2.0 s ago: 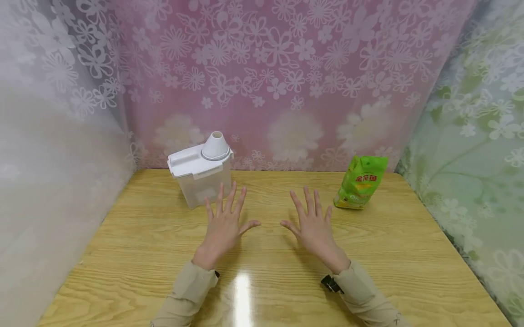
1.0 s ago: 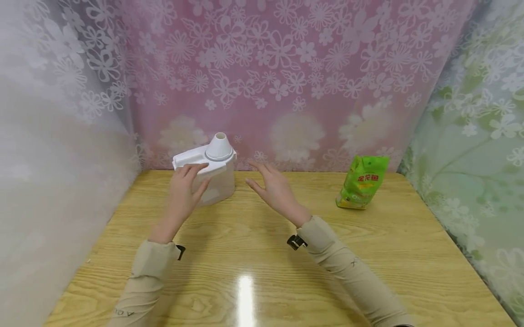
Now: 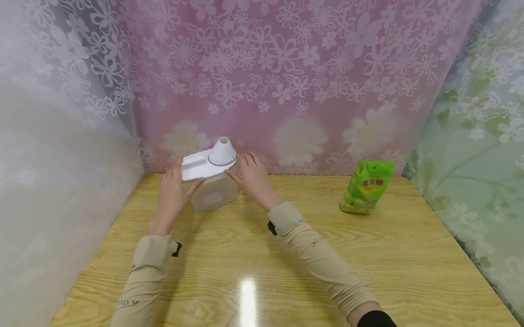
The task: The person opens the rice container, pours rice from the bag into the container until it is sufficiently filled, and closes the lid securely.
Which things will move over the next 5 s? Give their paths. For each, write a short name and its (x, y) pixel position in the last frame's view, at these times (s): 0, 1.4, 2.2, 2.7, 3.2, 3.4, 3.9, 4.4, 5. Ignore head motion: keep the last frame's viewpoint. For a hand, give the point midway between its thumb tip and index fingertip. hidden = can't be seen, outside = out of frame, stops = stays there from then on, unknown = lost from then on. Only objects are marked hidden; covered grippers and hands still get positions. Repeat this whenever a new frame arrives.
white lidded plastic rice container: (210, 177) (226, 182) (235, 188) (234, 188) (236, 189) (239, 190) (246, 192) (256, 194) (269, 198)
left hand: (199, 169) (214, 173) (222, 178) (218, 180) (220, 183) (223, 183) (230, 185) (241, 187) (254, 190)
right hand: (238, 163) (254, 174) (264, 183) (263, 178) (264, 180) (267, 181) (275, 184) (286, 188) (299, 193)

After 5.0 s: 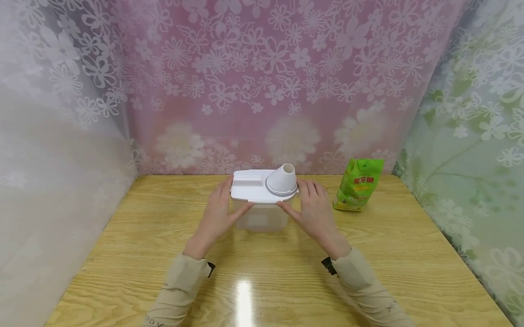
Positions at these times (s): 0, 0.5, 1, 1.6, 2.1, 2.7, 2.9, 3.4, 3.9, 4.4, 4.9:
white lidded plastic rice container: (263, 197) (271, 200) (273, 202) stops
left hand: (248, 189) (256, 191) (258, 193) (258, 194) (254, 190) (247, 184) (247, 185) (248, 189) (248, 190) (247, 193) (243, 192)
right hand: (292, 192) (301, 196) stops

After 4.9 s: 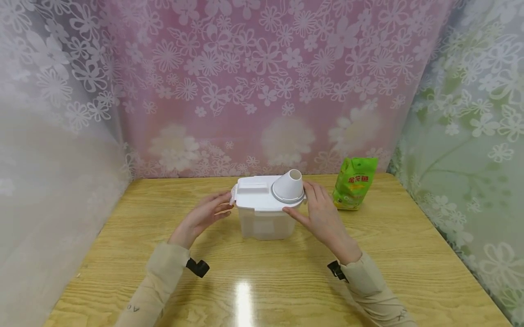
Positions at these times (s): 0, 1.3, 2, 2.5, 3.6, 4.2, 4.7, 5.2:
left hand: (238, 193) (274, 196) unknown
right hand: (297, 195) (298, 195) (298, 196) (309, 190) (311, 192) (309, 192) stops

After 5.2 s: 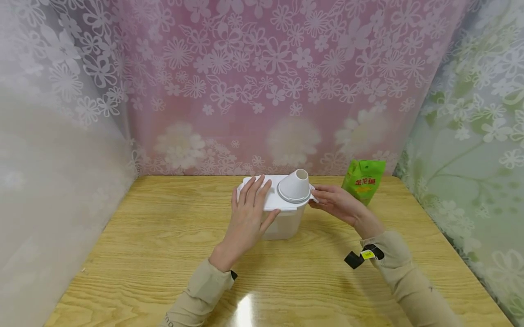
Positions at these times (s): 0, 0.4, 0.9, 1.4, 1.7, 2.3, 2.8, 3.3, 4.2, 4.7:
right hand: (313, 190) (318, 180) (310, 190) (306, 196) (306, 197) (306, 196) (307, 190) (306, 189) (296, 204) (300, 197)

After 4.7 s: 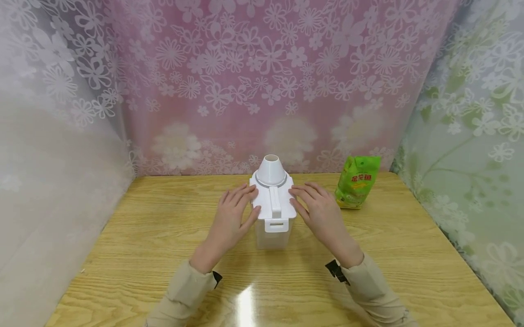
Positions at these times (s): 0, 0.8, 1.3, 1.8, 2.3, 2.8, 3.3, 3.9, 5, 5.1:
right hand: (295, 197) (294, 198) (276, 200) stops

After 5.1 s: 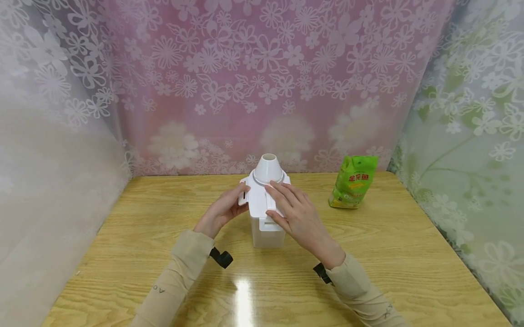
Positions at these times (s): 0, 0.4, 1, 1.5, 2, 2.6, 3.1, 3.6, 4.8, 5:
left hand: (257, 190) (256, 190) (250, 183) (265, 196) stops
right hand: (273, 200) (273, 200) (273, 200) (273, 200) (273, 200) (275, 200) (303, 183) (299, 190) (292, 192) (293, 192)

